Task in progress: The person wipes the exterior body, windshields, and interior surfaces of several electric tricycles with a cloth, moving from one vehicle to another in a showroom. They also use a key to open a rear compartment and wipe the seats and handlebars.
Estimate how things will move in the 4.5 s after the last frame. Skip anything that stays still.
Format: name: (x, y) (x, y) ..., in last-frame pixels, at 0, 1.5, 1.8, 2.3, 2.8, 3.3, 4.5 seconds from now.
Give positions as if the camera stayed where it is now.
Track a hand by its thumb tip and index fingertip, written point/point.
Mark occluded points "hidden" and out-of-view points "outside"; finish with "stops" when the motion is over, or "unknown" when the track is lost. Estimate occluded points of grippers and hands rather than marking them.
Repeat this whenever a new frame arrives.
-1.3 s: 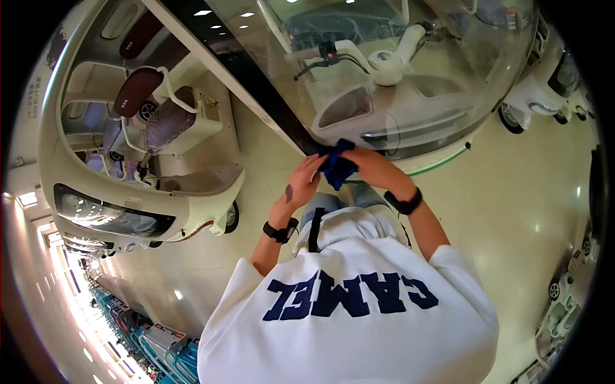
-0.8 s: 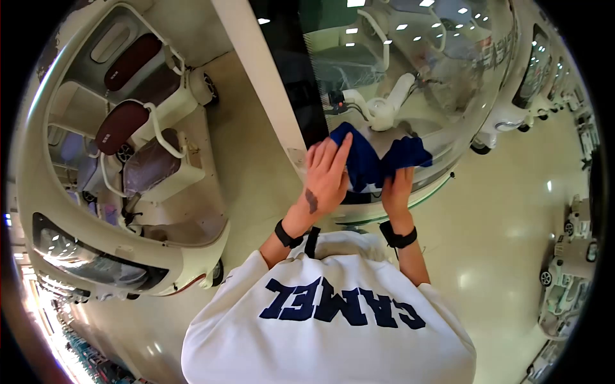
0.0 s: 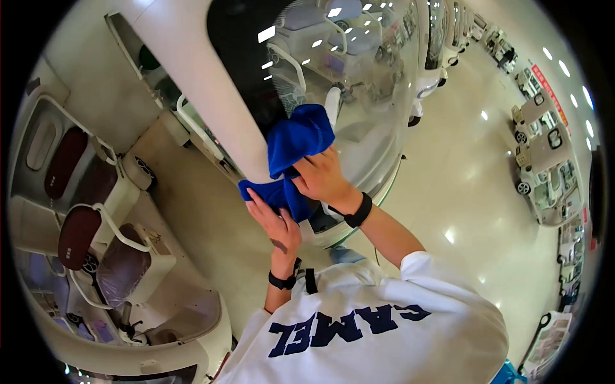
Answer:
blue cleaning cloth: (292, 158) (381, 175) (346, 151) (301, 195) (290, 171) (321, 179) (364, 176)
left hand: (280, 207)/(250, 185) (367, 189)/(374, 168) (327, 188)/(324, 157) (289, 216)/(266, 195) (294, 211)/(291, 196) (285, 217)/(259, 201) (336, 205)/(339, 175)
right hand: (291, 166)/(282, 149) (382, 172)/(384, 157) (340, 163)/(337, 140) (299, 208)/(291, 187) (278, 177)/(271, 147) (340, 167)/(342, 145) (375, 165)/(380, 150)

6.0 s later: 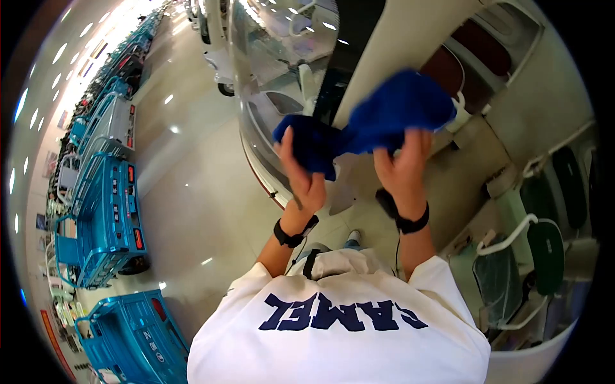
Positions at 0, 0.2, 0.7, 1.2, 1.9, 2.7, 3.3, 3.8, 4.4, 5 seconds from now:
blue cleaning cloth: (365, 125) (364, 85) (340, 144) (310, 200) (354, 90) (310, 187) (278, 188) (248, 159) (244, 147) (232, 150)
left hand: (314, 163)/(293, 134) (329, 151)/(316, 115) (319, 188)/(320, 157) (296, 220)/(307, 205) (329, 166)/(328, 128) (298, 213)/(298, 188) (264, 201)/(267, 180) (236, 158)/(243, 149) (230, 144)/(240, 138) (225, 144)/(233, 142)
right hand: (383, 128)/(388, 102) (353, 98)/(354, 69) (328, 152)/(328, 134) (304, 208)/(303, 193) (352, 83)/(350, 54) (301, 194)/(296, 181) (282, 201)/(276, 187) (255, 173)/(252, 162) (242, 159)/(240, 147) (222, 154)/(226, 145)

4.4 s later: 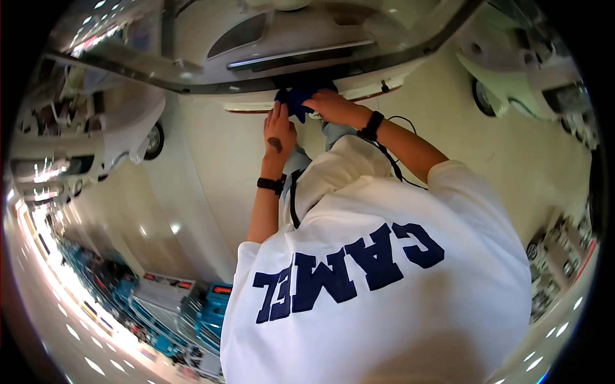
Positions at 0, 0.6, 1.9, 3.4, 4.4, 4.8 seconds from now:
blue cleaning cloth: (303, 98) (306, 114) (402, 283) (403, 202) (429, 226) (432, 224)
left hand: (286, 119)/(284, 101) (284, 127)/(291, 109) (408, 277)/(414, 271) (402, 206)/(405, 198) (430, 224)/(432, 218) (434, 224)/(434, 212)
right hand: (321, 107)/(302, 103) (305, 133)/(298, 119) (400, 290)/(409, 290) (409, 213)/(411, 214) (429, 226)/(431, 226) (435, 233)/(438, 230)

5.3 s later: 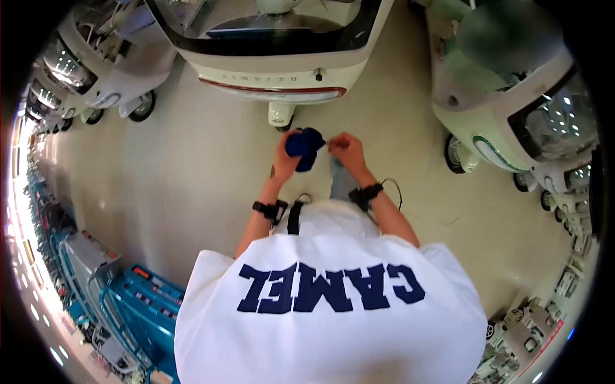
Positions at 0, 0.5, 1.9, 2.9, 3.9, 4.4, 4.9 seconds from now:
blue cleaning cloth: (305, 147) (285, 60) (280, 29) (282, 24) outside outside outside
small key-like metal piece: (329, 143) hidden (321, 83) (318, 75) stops
left hand: (303, 151)/(301, 130) (283, 63)/(279, 43) (278, 33)/(277, 13) (284, 28)/(277, 7) (396, 12)/outside outside outside
right hand: (330, 143)/(331, 140) (321, 84)/(319, 86) (323, 78)/(321, 85) (330, 66)/(326, 74) (410, 1)/outside outside outside

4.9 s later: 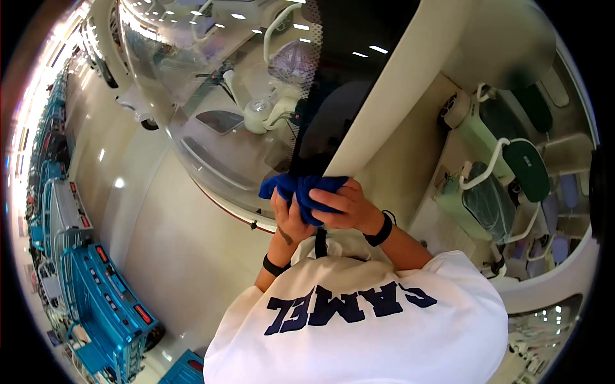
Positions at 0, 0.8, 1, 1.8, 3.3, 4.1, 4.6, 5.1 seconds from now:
blue cleaning cloth: (304, 193) (390, 114) (391, 122) (402, 151) (387, 79) (393, 80) (383, 93) (408, 57)
left hand: (320, 205)/(300, 183) (397, 133)/(386, 108) (401, 139)/(409, 108) (394, 155)/(394, 147) (392, 88)/(389, 77) (397, 77)/(389, 67) (388, 93)/(377, 83) (406, 71)/(397, 58)
right hand: (319, 207)/(314, 210) (410, 128)/(426, 123) (405, 133)/(417, 115) (407, 147)/(407, 146) (396, 78)/(392, 72) (406, 80)/(402, 82) (386, 97)/(381, 92) (416, 56)/(412, 53)

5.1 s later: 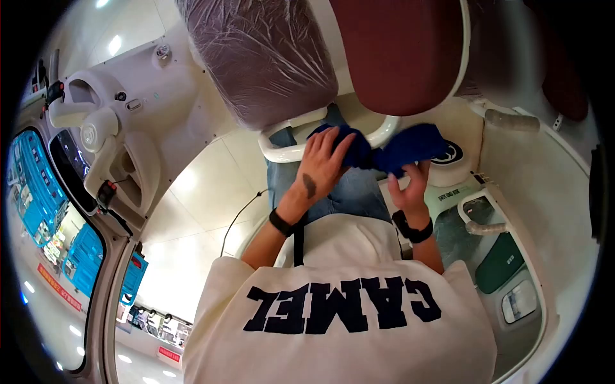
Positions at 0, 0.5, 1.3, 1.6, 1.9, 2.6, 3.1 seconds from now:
blue cleaning cloth: (380, 150) (358, 132) (236, 152) (256, 166) (260, 174) (255, 163) (257, 152)
left hand: (342, 164)/(354, 132) (354, 156)/(350, 131) (263, 171)/(254, 158) (269, 178)/(262, 167) (269, 184)/(263, 175) (256, 171)/(241, 160) (272, 156)/(259, 150)
right hand: (392, 170)/(395, 157) (369, 145)/(350, 129) (248, 166)/(238, 160) (260, 165)/(252, 165) (257, 166)/(251, 168) (269, 165)/(251, 149) (260, 155)/(250, 153)

